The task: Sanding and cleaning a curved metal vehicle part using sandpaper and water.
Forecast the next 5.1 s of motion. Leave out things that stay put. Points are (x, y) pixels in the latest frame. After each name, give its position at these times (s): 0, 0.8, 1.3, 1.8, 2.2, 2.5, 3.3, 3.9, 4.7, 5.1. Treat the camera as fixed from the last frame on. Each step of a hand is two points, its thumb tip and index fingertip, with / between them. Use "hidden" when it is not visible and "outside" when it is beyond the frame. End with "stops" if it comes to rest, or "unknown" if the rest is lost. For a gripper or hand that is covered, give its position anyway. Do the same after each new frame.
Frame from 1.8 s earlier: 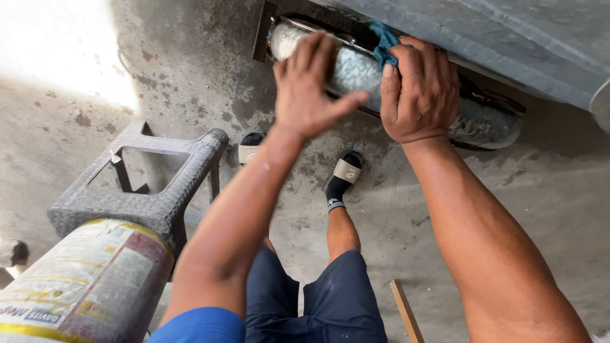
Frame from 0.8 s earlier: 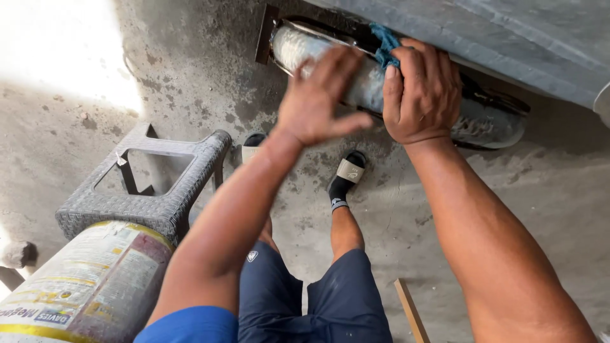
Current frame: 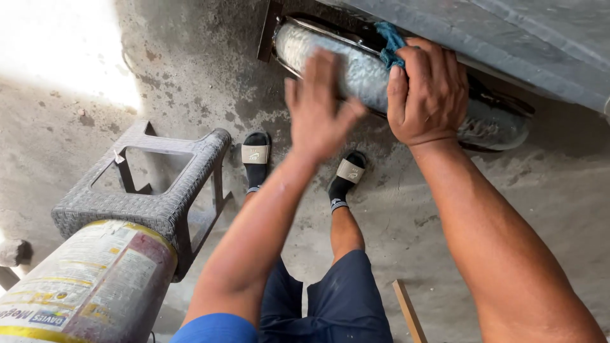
blue cloth rag: (390, 45) (397, 44) (394, 44) (390, 46) (388, 49) (391, 45) (402, 45) (396, 40) (387, 90) (323, 95)
folded dark sandpaper: (335, 74) (368, 92) (347, 90) (351, 88) (339, 72) (331, 62) (308, 33) (303, 86) (299, 137) (263, 170)
left hand: (365, 102)/(328, 53) (406, 136)/(360, 65) (382, 138)/(350, 75) (383, 126)/(342, 61) (379, 113)/(346, 52) (380, 114)/(345, 52) (354, 76)/(312, 27) (391, 129)/(376, 75) (304, 143)/(295, 125) (264, 176)/(264, 163)
right hand: (398, 66)/(400, 50) (401, 68)/(405, 53) (400, 68)/(404, 53) (396, 68)/(399, 51) (397, 69)/(401, 53) (397, 68)/(401, 51) (400, 63)/(407, 43) (393, 78)/(401, 63) (382, 123)/(394, 90) (311, 131)/(311, 88)

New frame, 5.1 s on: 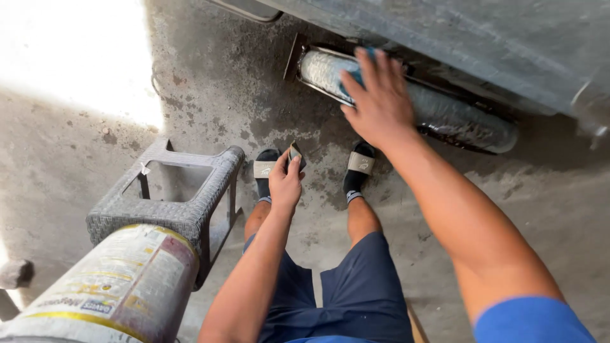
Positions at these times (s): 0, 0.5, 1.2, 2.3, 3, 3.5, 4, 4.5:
blue cloth rag: (355, 74) (340, 54) (498, 49) (493, 48) (488, 46) (491, 46) (492, 49) (491, 53)
folded dark sandpaper: (295, 154) (268, 96) (385, 40) (403, 44) hidden hidden (449, 54) (451, 62)
left hand: (296, 158)/(294, 150) (271, 104)/(263, 91) (407, 59)/(383, 16) (428, 86)/(421, 33) (462, 99)/(440, 45) (476, 111)/(467, 48) (472, 126)/(464, 59) (466, 134)/(460, 65)
right hand: (344, 107)/(345, 69) (357, 85)/(343, 67) (491, 63)/(497, 55) (494, 57)/(500, 50) (489, 57)/(497, 49) (491, 57)/(497, 48) (491, 60)/(498, 53) (491, 62)/(496, 55)

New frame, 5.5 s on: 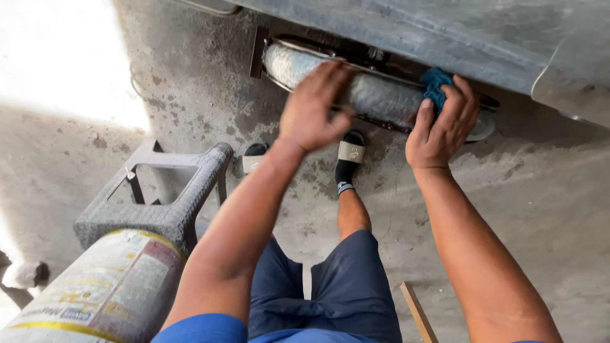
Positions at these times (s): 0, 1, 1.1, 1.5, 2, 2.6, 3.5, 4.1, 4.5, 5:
blue cloth rag: (436, 86) (359, 112) (379, 125) (328, 274) outside (142, 291) (161, 286) outside (112, 336) outside
folded dark sandpaper: (339, 84) (286, 159) (276, 181) (240, 280) outside outside (169, 285) (121, 331) outside outside
left hand: (351, 110)/(341, 64) (285, 168)/(286, 153) (272, 187)/(273, 172) (237, 285)/(240, 268) outside outside (162, 289)/(166, 278) (118, 331)/(113, 325) outside outside
right hand: (427, 100)/(439, 88) (368, 146)/(362, 114) (391, 158)/(384, 127) (335, 280)/(341, 264) outside (150, 296)/(149, 286) (163, 289)/(160, 278) outside (81, 334)/(106, 328) outside

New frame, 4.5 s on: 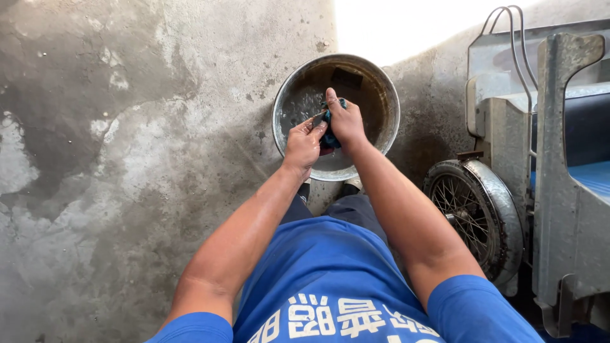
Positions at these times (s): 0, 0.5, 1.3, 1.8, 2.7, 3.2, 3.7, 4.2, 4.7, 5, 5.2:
blue cloth rag: (331, 124) (348, 117) (461, 204) (512, 252) (504, 222) (483, 189) (488, 187) stops
folded dark sandpaper: (318, 121) (333, 123) (454, 207) (477, 228) (472, 243) (488, 219) (487, 219) (484, 206) (482, 213) (490, 202) (496, 206)
left hand: (324, 122)/(332, 117) (338, 126)/(347, 123) (457, 205)/(463, 204) (483, 225)/(484, 225) (474, 241)/(470, 235) (486, 224)/(488, 213) (484, 226)/(488, 214) (482, 211)/(483, 200) (485, 213)/(482, 206) (496, 202)/(487, 198) (503, 207)/(494, 201)
right hand: (330, 91)/(326, 111) (345, 93)/(345, 112) (470, 205)/(473, 201) (523, 248)/(522, 245) (503, 233)/(505, 220) (498, 185)/(498, 179) (500, 190)/(502, 181) (493, 188)/(498, 184) stops

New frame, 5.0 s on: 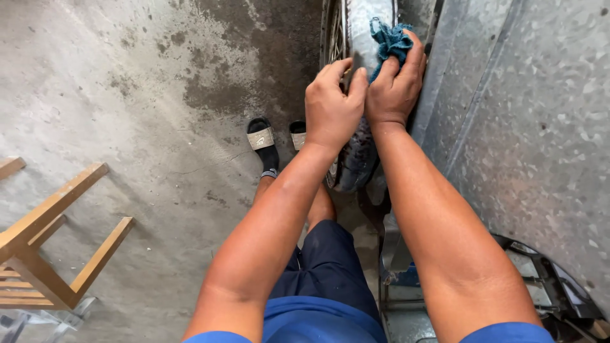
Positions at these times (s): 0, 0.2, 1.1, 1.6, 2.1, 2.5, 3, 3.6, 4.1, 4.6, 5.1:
blue cloth rag: (390, 43) (391, 42) (394, 43) (397, 38) (393, 42) (393, 36) (392, 38) (395, 37) (393, 38) (348, 63) (392, 63)
folded dark sandpaper: (354, 71) (363, 82) (345, 59) (348, 62) (347, 72) (350, 77) (344, 46) (350, 38) (346, 80) (287, 136) (338, 99)
left hand: (362, 70)/(353, 60) (375, 84)/(364, 68) (355, 58)/(351, 62) (357, 59)/(353, 62) (354, 70)/(351, 68) (356, 73)/(353, 69) (352, 43)/(350, 46) (357, 37)/(354, 36) (353, 80)/(351, 76) (295, 136)/(297, 138) (347, 103)/(345, 98)
right hand: (396, 57)/(407, 31) (395, 58)/(405, 33) (395, 56)/(408, 32) (393, 55)/(406, 32) (391, 55)/(403, 31) (390, 52)/(402, 32) (390, 54)/(402, 32) (388, 59)/(400, 36) (389, 56)/(399, 36) (344, 88)/(341, 54) (391, 75)/(407, 50)

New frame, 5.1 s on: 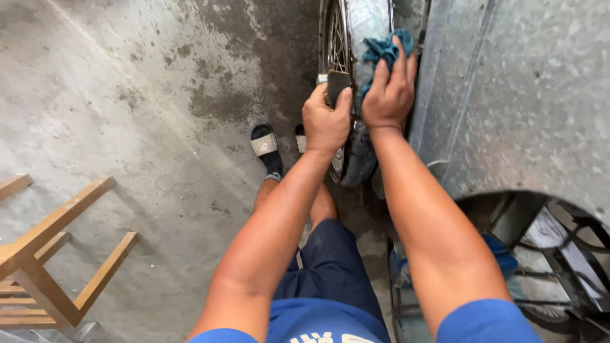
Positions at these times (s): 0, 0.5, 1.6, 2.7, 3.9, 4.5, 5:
blue cloth rag: (385, 50) (388, 55) (392, 53) (385, 56) (388, 81) stops
folded dark sandpaper: (338, 87) (350, 73) (349, 71) (345, 68) (356, 98) (358, 99) (358, 108)
left hand: (347, 88)/(344, 86) (356, 74)/(352, 70) (356, 70)/(353, 69) (350, 69)/(348, 65) (364, 98)/(360, 88) (364, 94)/(362, 85) (363, 106)/(363, 98)
right hand: (385, 61)/(397, 37) (387, 65)/(399, 41) (388, 65)/(401, 41) (381, 68)/(395, 44) (388, 91)/(401, 69) stops

